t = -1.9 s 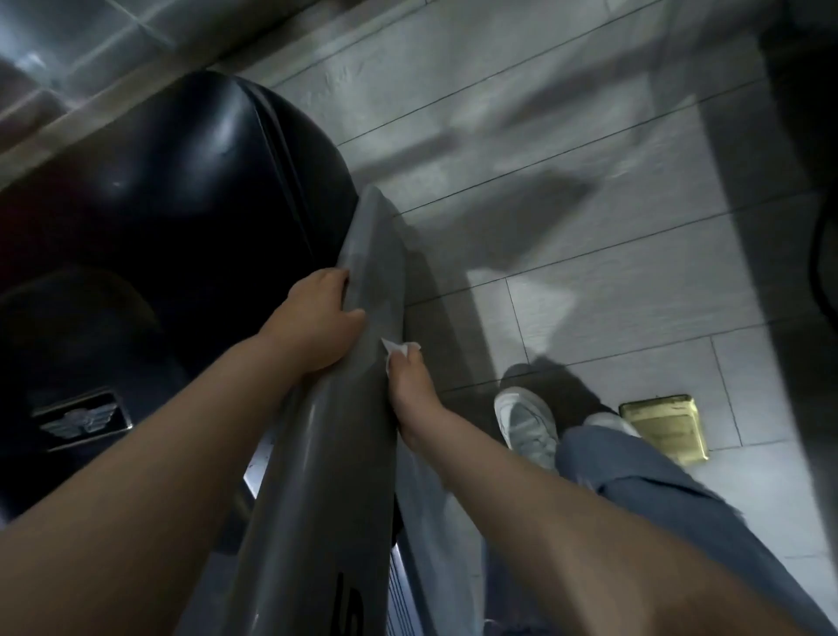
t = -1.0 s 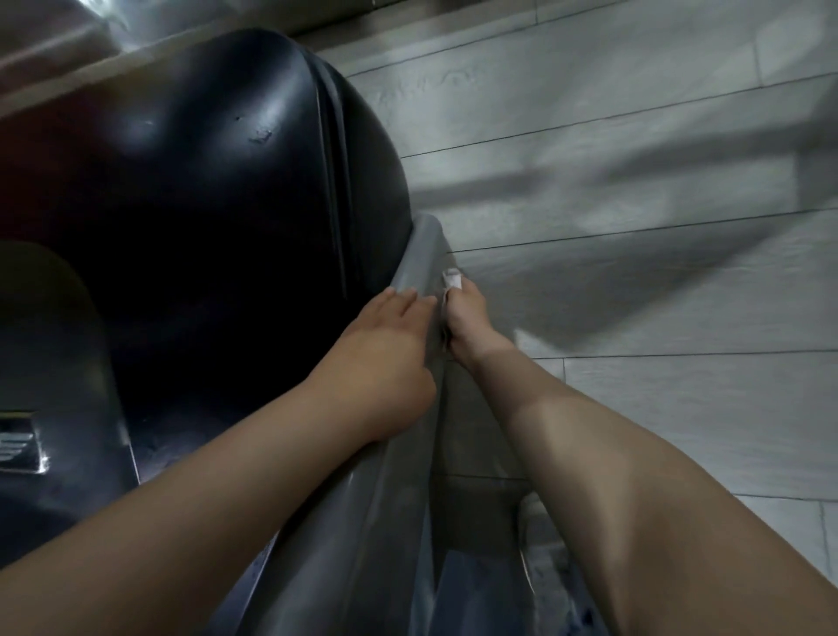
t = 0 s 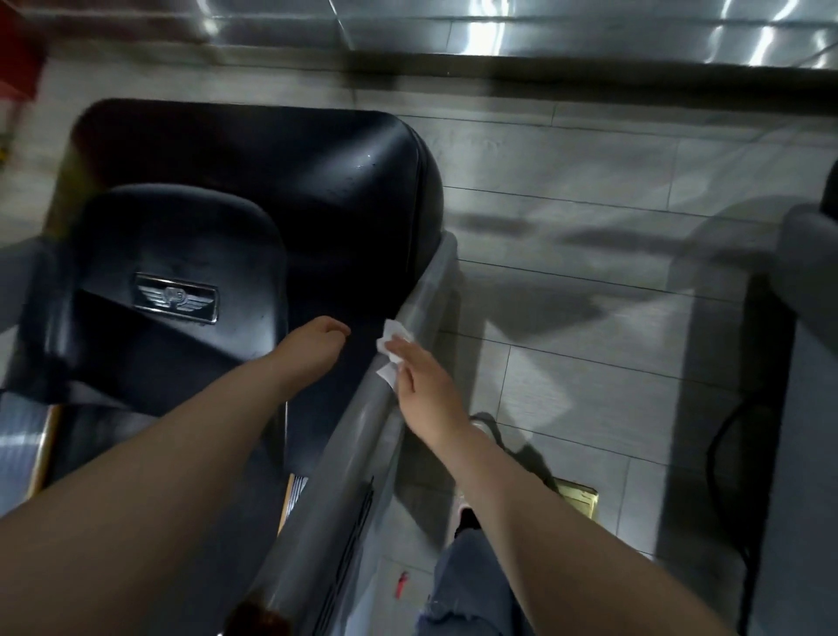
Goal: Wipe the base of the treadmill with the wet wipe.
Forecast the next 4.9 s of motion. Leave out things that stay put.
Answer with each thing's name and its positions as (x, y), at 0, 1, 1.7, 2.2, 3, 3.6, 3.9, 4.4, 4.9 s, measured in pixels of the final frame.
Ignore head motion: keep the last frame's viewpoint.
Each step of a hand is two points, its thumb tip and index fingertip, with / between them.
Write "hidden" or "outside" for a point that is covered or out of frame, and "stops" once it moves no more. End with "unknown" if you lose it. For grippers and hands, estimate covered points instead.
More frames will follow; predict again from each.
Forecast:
white wet wipe: (392, 346) (381, 384) (272, 376) (293, 457) (316, 393) (350, 335) (380, 296) (405, 255) (394, 218)
left hand: (334, 334)/(349, 328) (251, 449)/(258, 448) (255, 468)/(261, 467) (257, 528)/(269, 517) (280, 460)/(285, 460) (304, 392)/(278, 423) (323, 360)/(291, 381) (330, 294)/(291, 305) (341, 275)/(311, 292)
right hand: (404, 366)/(384, 343) (393, 377)/(381, 360) (275, 364)/(274, 370) (326, 435)/(320, 460) (352, 369)/(338, 407) (360, 301)/(353, 333) (402, 262)/(384, 299) (419, 220)/(416, 256) (416, 186)/(398, 216)

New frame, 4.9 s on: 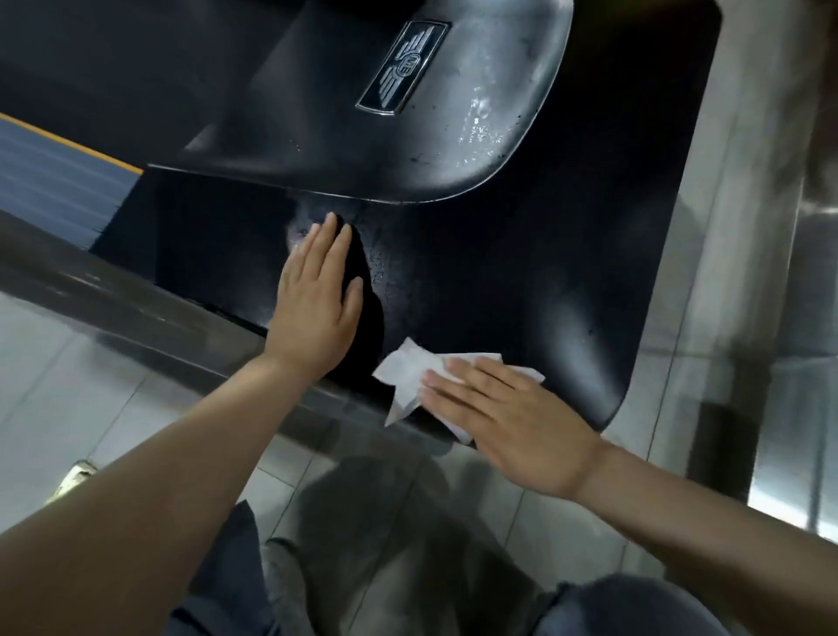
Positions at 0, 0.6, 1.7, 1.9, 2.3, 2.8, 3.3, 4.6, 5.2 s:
white wet wipe: (426, 376) (497, 278) (594, 330) (652, 347) (631, 159) (666, 165) (693, 216) (654, 360) (582, 458)
left hand: (354, 278)/(344, 230) (396, 308)/(389, 250) (472, 271)/(477, 214) (474, 271)/(477, 216) (474, 273)/(477, 218) (485, 299)/(520, 249) (510, 327)/(557, 296) (519, 326)/(557, 295) (521, 326)/(557, 293)
right hand: (473, 425)/(424, 384) (485, 345)/(499, 283) (544, 392)/(582, 342) (604, 355)/(647, 341) (572, 187)/(606, 151) (608, 180)/(642, 158) (673, 214)/(659, 204) (637, 375)/(661, 341) (609, 400)/(594, 404)

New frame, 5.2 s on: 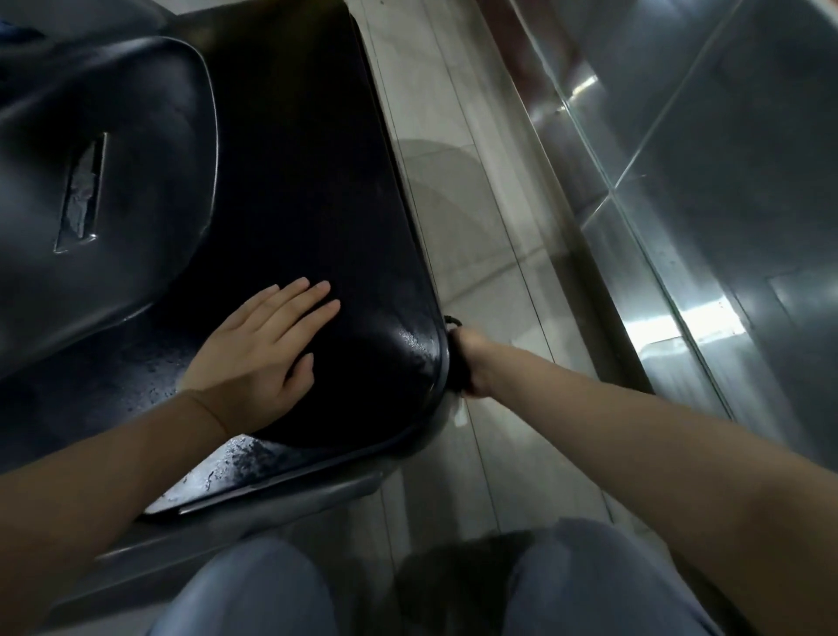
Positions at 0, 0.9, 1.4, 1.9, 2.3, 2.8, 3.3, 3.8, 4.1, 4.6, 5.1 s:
white wet wipe: (460, 409) (360, 487) (256, 488) (209, 503) (253, 479) (232, 321) (21, 312) outside (67, 247) outside (148, 124)
left hand: (309, 348)/(326, 299) (308, 350)/(323, 300) (303, 351)/(322, 300) (299, 354)/(322, 305) (298, 346)/(325, 303) (82, 361)/(45, 324) outside outside outside outside outside
right hand: (452, 346)/(437, 359) (415, 429)/(390, 419) (300, 469)/(305, 448) (237, 468)/(252, 455) (283, 474)/(286, 443) (234, 357)/(196, 312) (13, 357)/(38, 343) outside (81, 290)/(63, 261) outside (127, 164)/(158, 119)

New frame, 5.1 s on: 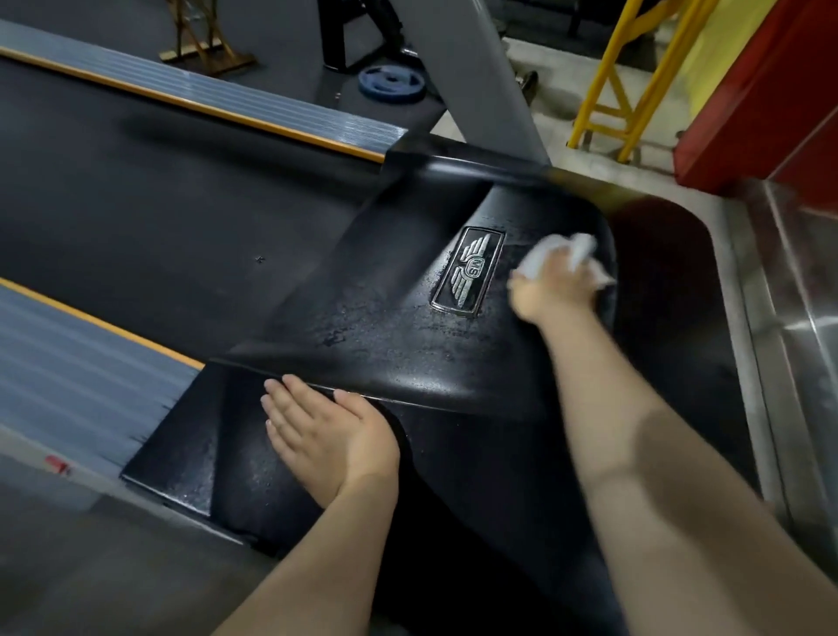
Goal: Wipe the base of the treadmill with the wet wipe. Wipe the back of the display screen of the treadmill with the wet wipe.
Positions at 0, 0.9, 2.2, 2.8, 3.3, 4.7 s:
white wet wipe: (560, 257) (592, 268) hidden hidden hidden hidden
right hand: (524, 273)/(562, 255) (575, 294)/(586, 274) unknown

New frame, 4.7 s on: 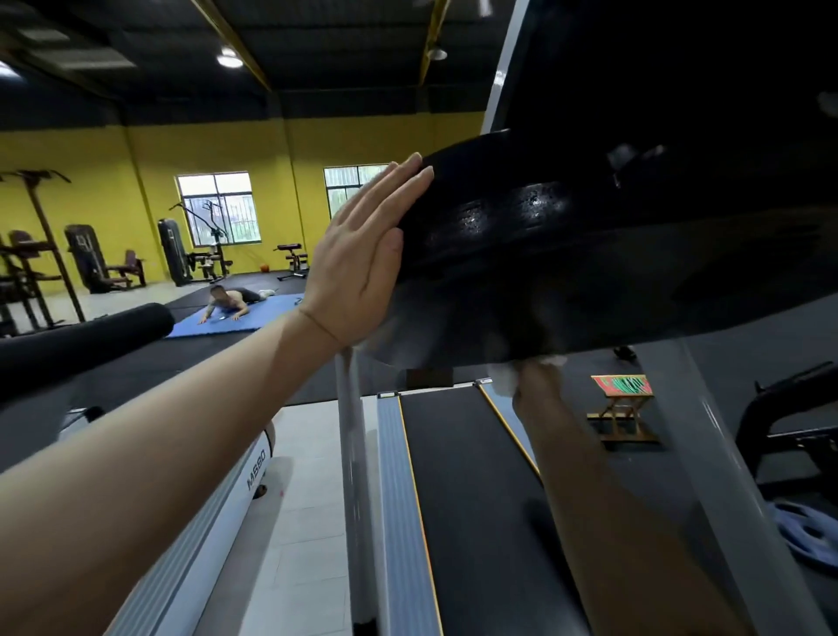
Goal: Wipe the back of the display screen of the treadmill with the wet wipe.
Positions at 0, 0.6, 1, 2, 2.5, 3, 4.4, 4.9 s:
white wet wipe: (517, 371) (494, 345) (471, 374) (349, 343) (366, 369) (381, 392) (752, 139) (801, 173)
left hand: (396, 224)/(418, 175) (397, 222)/(420, 176) (397, 223)/(418, 178) (397, 228)/(417, 179) (395, 229)/(416, 180) (394, 229)/(418, 179) (606, 194)/(597, 141) (753, 142)/(711, 94)
right hand: (519, 358)/(518, 348) (495, 343)/(494, 339) (466, 365)/(460, 364) (379, 345)/(367, 331) unknown

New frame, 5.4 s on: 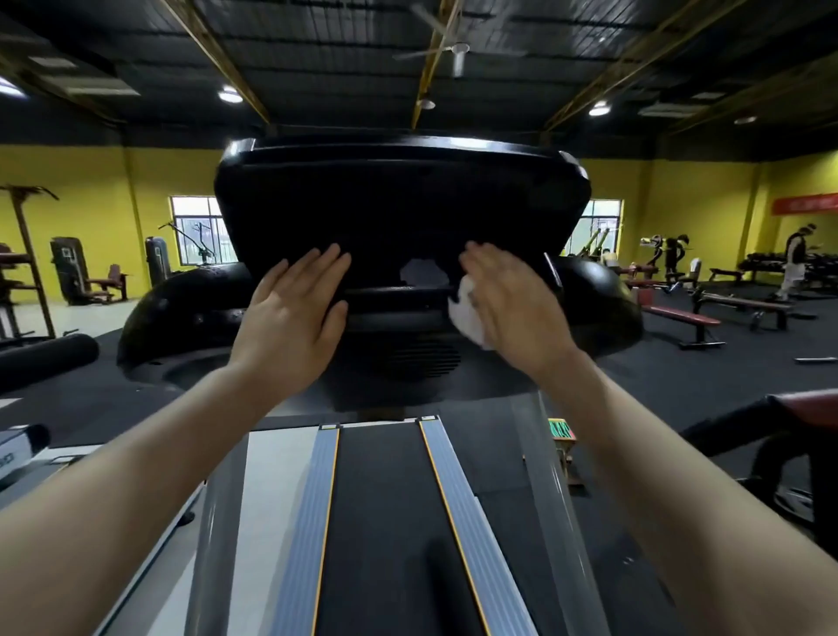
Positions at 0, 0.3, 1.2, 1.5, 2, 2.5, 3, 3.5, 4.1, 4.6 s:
white wet wipe: (466, 312) (563, 284) (634, 313) (648, 318) (600, 369) (557, 367) (516, 365) (475, 364) (461, 392) (459, 403)
left hand: (340, 301)/(340, 257) (356, 291)/(343, 253) (561, 300)/(542, 262) (611, 318)/(594, 278) (532, 332)/(505, 280) (483, 350)/(479, 291) (471, 356)/(473, 290) (480, 354)/(475, 289) (468, 358)/(478, 285) (467, 358)/(477, 284)
right hand: (480, 294)/(474, 257) (571, 284)/(563, 265) (632, 320)/(621, 311) (651, 297)/(639, 299) (577, 349)/(575, 316) (480, 398)/(474, 394) (444, 414)/(425, 411) (495, 367)/(490, 368) (497, 395)/(491, 390) (497, 421)/(481, 410)

